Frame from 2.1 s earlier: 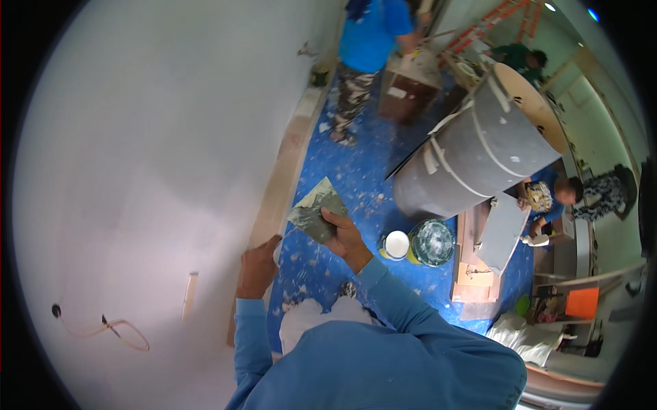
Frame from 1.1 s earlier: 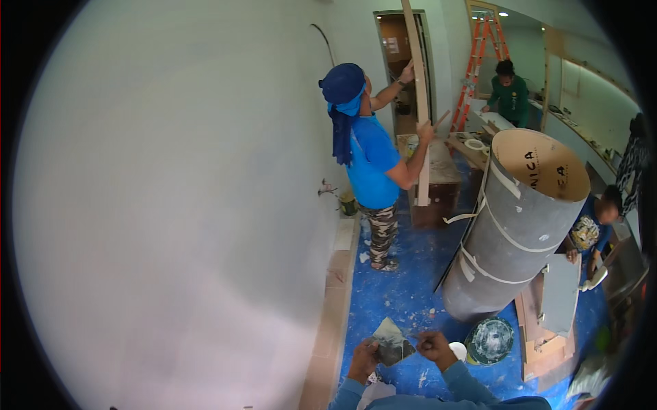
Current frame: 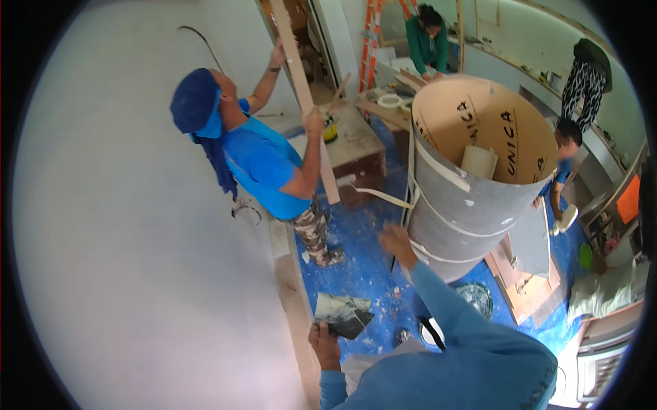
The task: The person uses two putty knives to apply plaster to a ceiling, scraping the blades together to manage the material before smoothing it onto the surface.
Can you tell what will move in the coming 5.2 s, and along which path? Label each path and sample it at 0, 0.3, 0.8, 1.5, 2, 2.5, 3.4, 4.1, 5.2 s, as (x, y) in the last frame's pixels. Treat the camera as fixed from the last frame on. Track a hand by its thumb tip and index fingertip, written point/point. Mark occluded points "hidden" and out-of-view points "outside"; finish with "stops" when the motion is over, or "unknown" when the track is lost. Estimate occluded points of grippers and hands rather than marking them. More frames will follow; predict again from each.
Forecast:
metal putty knife with plaster: (347, 321) (350, 290) (336, 236) (340, 171) (332, 173) (321, 191) (282, 248) (289, 353) outside
metal putty knife with plaster: (344, 306) (361, 275) (348, 227) (344, 168) (329, 173) (315, 189) (293, 244) (298, 345) (364, 402)
low wooden box table: (349, 141) (349, 141) (349, 141) (343, 143) (342, 151) (343, 155) (350, 178) (351, 212) (381, 272)
left hand: (323, 324)/(326, 321) (331, 281)/(336, 285) (326, 220)/(326, 227) (328, 167)/(331, 172) (316, 169)/(319, 176) (300, 187)/(303, 191) (264, 243)/(271, 246) (269, 352)/(274, 347) outside/(338, 409)
right hand: (377, 237)/(379, 231) (354, 189)/(352, 182) (354, 173)/(355, 172) (359, 165)/(359, 168) (356, 154)/(357, 160) (355, 169)/(355, 177) (367, 208)/(359, 210) (371, 255)/(362, 255) (420, 320)/(407, 318)

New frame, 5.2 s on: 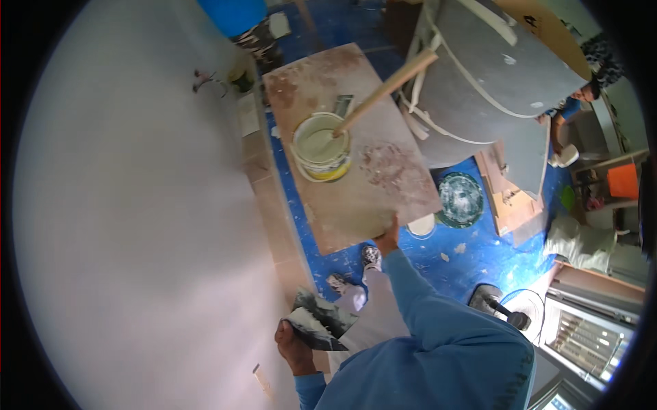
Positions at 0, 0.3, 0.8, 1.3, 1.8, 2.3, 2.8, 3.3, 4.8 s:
metal putty knife with plaster: (312, 330) (314, 337) (324, 262) (326, 248) (334, 212) (348, 211) (322, 269) (340, 301) (355, 267)
metal putty knife with plaster: (326, 312) (329, 313) (342, 241) (420, 173) (346, 193) (342, 190) (336, 173) (334, 168) (367, 262)
low wooden box table: (351, 152) (356, 168) (349, 157) (349, 157) (349, 157) (349, 157) (349, 157) (349, 157) hidden
left hand: (284, 322)/(294, 321) (284, 327)/(295, 327) (292, 255)/(302, 244) (304, 256)/(305, 246) (325, 222)/(324, 214) (338, 220)/(336, 216) (318, 286)/(315, 282) (338, 310)/(338, 307) (357, 280)/(359, 276)
right hand: (396, 214)/(381, 212) (407, 235)/(391, 236) (360, 267)/(346, 257) (430, 165)/(421, 156) (371, 195)/(365, 189) (352, 187)/(345, 180) (343, 173)/(343, 166) (336, 161)/(331, 155) (373, 263)/(368, 264)

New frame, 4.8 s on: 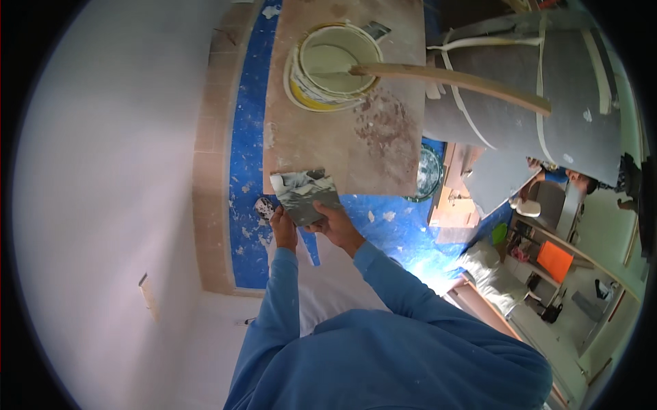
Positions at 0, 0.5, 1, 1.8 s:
metal putty knife with plaster: (291, 191) (295, 173) (293, 180) (302, 196)
metal putty knife with plaster: (311, 197) (319, 194) (309, 182) (303, 169)
left hand: (288, 206)/(291, 202) (295, 200)/(297, 197) (310, 199)/(304, 194) (311, 194)/(302, 186)
right hand: (318, 203)/(310, 199) (322, 198)/(316, 199) (308, 190)/(309, 181) (296, 183)/(297, 172)

